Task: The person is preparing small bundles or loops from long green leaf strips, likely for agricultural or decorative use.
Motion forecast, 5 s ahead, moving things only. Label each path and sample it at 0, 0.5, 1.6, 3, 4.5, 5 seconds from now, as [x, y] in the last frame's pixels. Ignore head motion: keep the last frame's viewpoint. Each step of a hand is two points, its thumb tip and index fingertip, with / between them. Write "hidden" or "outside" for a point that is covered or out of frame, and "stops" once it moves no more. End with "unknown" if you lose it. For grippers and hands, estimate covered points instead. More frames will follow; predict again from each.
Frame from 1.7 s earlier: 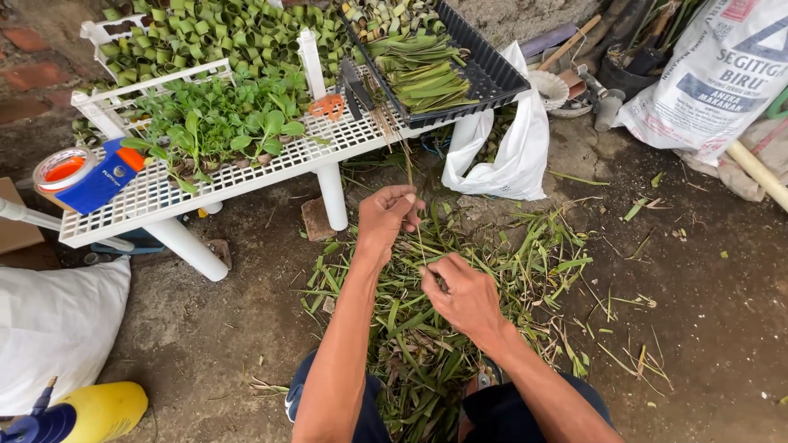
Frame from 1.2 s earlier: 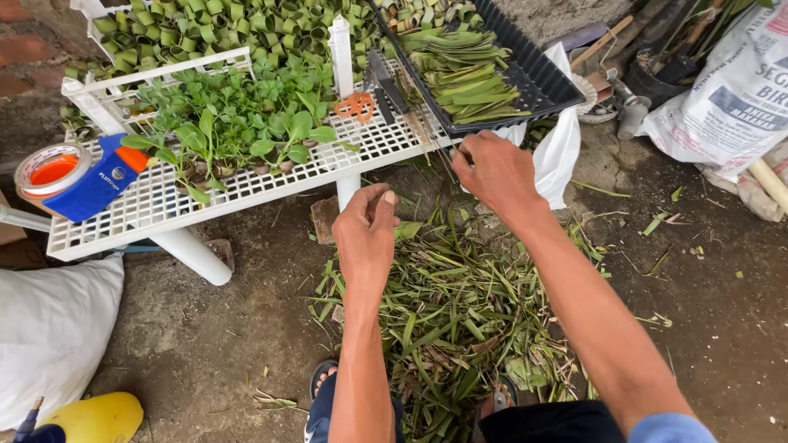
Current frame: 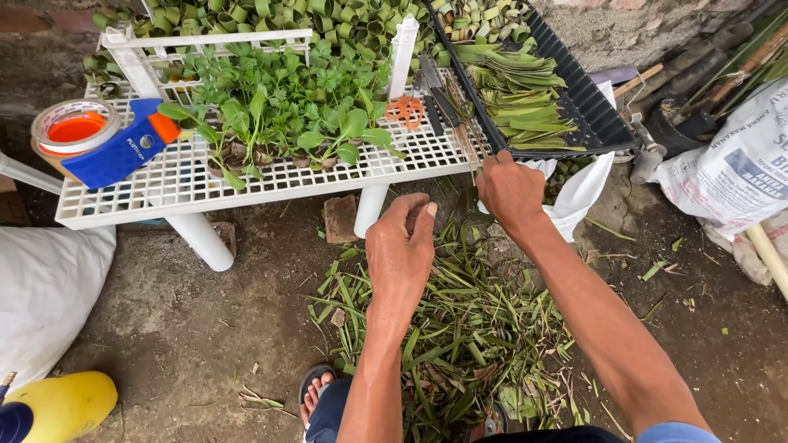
short thin stick piece: hidden [527, 246] [564, 371] [591, 391] hidden hidden
left hand: [424, 211]/[426, 201] [455, 232]/[458, 227] [571, 363]/[578, 359] [604, 422]/[591, 412] [470, 265]/[465, 267] [440, 236]/[438, 245]
right hand: [481, 172]/[491, 173] [540, 248]/[527, 261] [564, 375]/[556, 363] [610, 362]/[602, 353] [582, 173]/[579, 171] [521, 95]/[490, 90]

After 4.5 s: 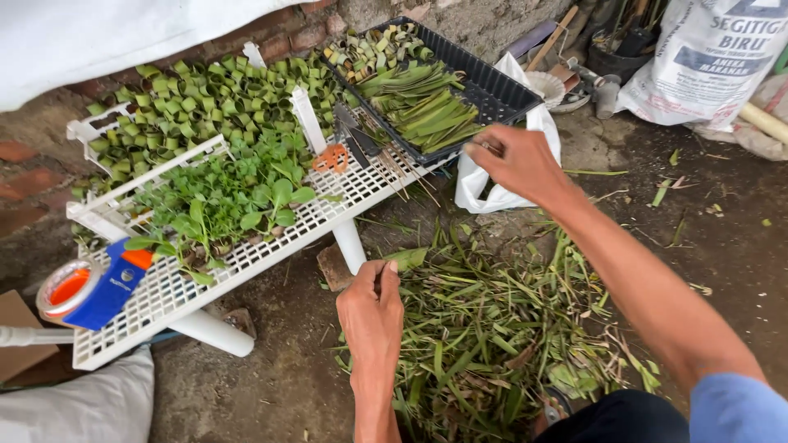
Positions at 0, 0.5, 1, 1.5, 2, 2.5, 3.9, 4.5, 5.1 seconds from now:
bunch of green leaf strips: hidden hidden [388, 91] [441, 157] [466, 322] [528, 338] [556, 369] [514, 340] [485, 343]
left hand: [395, 269]/[397, 272] [365, 254]/[371, 262] [363, 258]/[368, 261] [426, 277]/[435, 257] [463, 312]/[484, 286] [546, 340]/[555, 308] [574, 362]/[578, 350] [550, 351]/[542, 357] [524, 348]/[522, 330]
right hand: [466, 149]/[472, 146] [413, 101]/[388, 108] [405, 92]/[400, 93] [487, 142]/[485, 134] [518, 377]/[511, 356] [568, 389]/[558, 382] [576, 342]/[571, 331] [585, 340]/[590, 303] [564, 370]/[562, 360]

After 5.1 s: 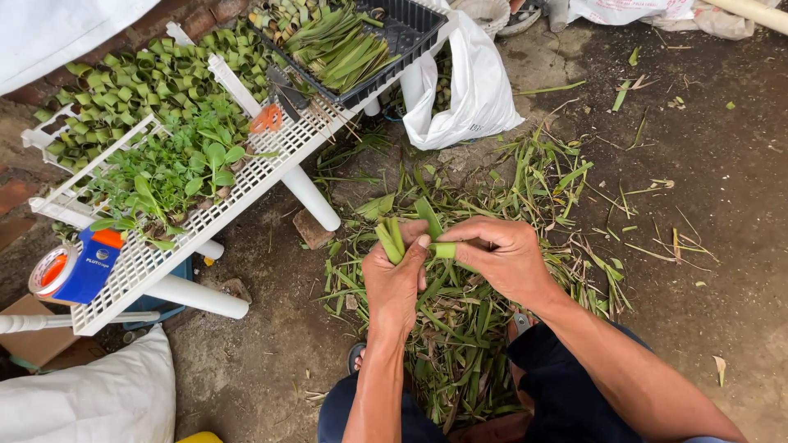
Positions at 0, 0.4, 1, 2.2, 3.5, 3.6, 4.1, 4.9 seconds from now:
bunch of green leaf strips: [392, 242] [408, 251] [403, 241] [388, 246] stops
green leaf strip: [437, 240] [446, 236] [441, 236] [427, 225] [431, 227] [435, 229] [441, 235] [438, 242]
left hand: [425, 240]/[424, 226] [428, 245]/[434, 228] [438, 241]/[423, 228] [427, 234]/[421, 222] [427, 238]/[426, 228] [433, 237]/[434, 226] [434, 247]/[437, 239] [434, 251]/[438, 243]
right hand: [446, 246]/[439, 236] [451, 237]/[448, 226] [447, 228]/[440, 219] [447, 244]/[439, 223] [458, 240]/[447, 226] [461, 241]/[447, 227] [465, 239]/[446, 229] [456, 243]/[441, 236]

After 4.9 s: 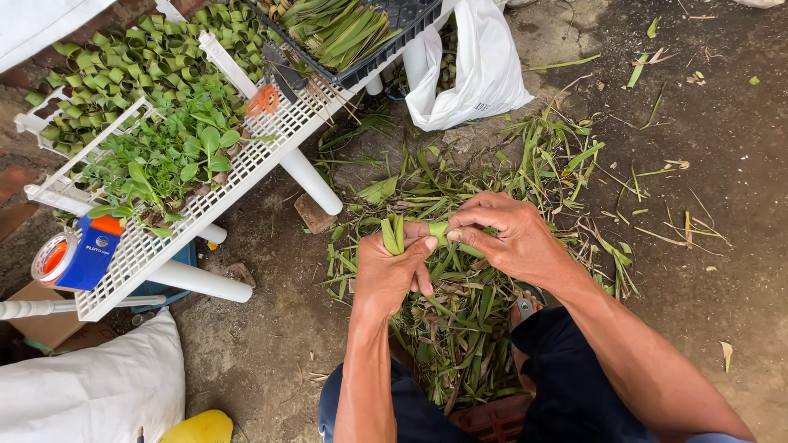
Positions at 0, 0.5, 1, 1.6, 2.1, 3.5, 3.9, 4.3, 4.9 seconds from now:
bunch of green leaf strips: [393, 236] [424, 238] [458, 235] [401, 197] [103, 52] [397, 192] [359, 208] [374, 217] [383, 228]
green leaf strip: [438, 231] [444, 219] [447, 201] [432, 182] outside hidden hidden hidden hidden
left hand: [434, 240]/[439, 232] [443, 231]/[445, 222] [430, 223]/[444, 215] [437, 191]/[430, 185] [165, 42]/[111, 51] [403, 201]/[413, 192] [356, 191]/[364, 173] [381, 201]/[390, 187] [404, 215]/[401, 206]
right hand: [456, 232]/[441, 225] [453, 228]/[454, 220] [456, 214]/[451, 212] [447, 202]/[441, 194] [512, 165]/[508, 160] [403, 167]/[403, 158] [407, 239]/[398, 232] [397, 246]/[396, 238] [411, 231]/[411, 228]

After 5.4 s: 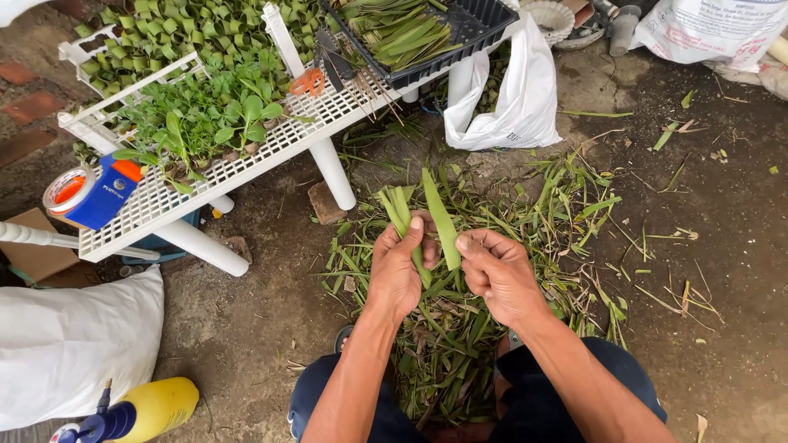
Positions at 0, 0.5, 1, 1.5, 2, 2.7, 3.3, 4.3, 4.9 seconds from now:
bunch of green leaf strips: [405, 234] [405, 230] [428, 245] [436, 253] [419, 240] [428, 247] [433, 248] [410, 237] [429, 243]
green leaf strip: [441, 219] [438, 249] [457, 276] [472, 272] [463, 252] [475, 259] [471, 254] [453, 225] [460, 224]
left hand: [421, 218]/[429, 218] [444, 234]/[439, 236] [471, 260]/[461, 257] [478, 272]/[471, 269] [447, 242]/[440, 218] [453, 244]/[471, 248] [472, 261]/[469, 253] [454, 237]/[447, 221] [462, 235]/[462, 218]
right hand: [458, 243]/[454, 244] [475, 246]/[478, 220] [495, 233]/[482, 226] [499, 231]/[489, 222] [463, 258]/[464, 249] [464, 254]/[471, 248] [473, 250]/[477, 243] [472, 248]/[465, 236] [472, 238]/[466, 228]

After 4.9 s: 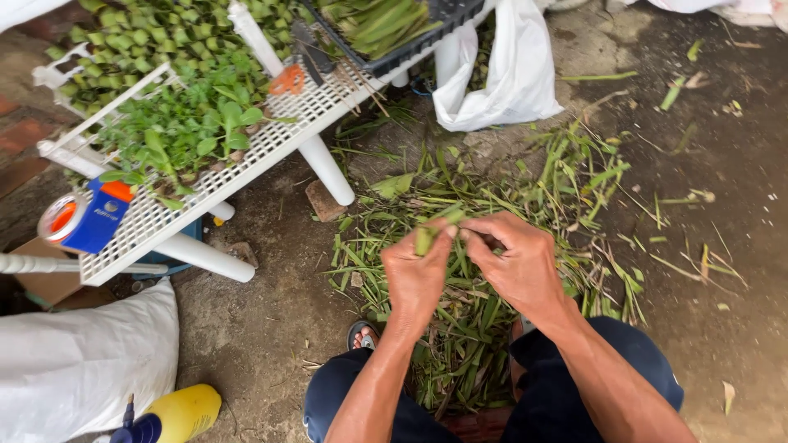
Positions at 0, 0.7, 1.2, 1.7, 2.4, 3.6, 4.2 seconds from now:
bunch of green leaf strips: [424, 241] [407, 226] [412, 232] [412, 228] [445, 246] [479, 239] [229, 51]
green leaf strip: [454, 218] [452, 228] [452, 232] [453, 227] [458, 219] [470, 187] hidden
left hand: [457, 229]/[456, 212] [450, 238]/[450, 228] [445, 244]/[450, 234] [449, 243]/[449, 231] [436, 239]/[449, 226] [450, 205]/[466, 194] outside
right hand: [468, 232]/[461, 222] [477, 232]/[460, 223] [472, 236]/[454, 227] [471, 234]/[459, 226] [469, 235]/[462, 228] [521, 179]/[518, 175] [532, 174]/[535, 168]

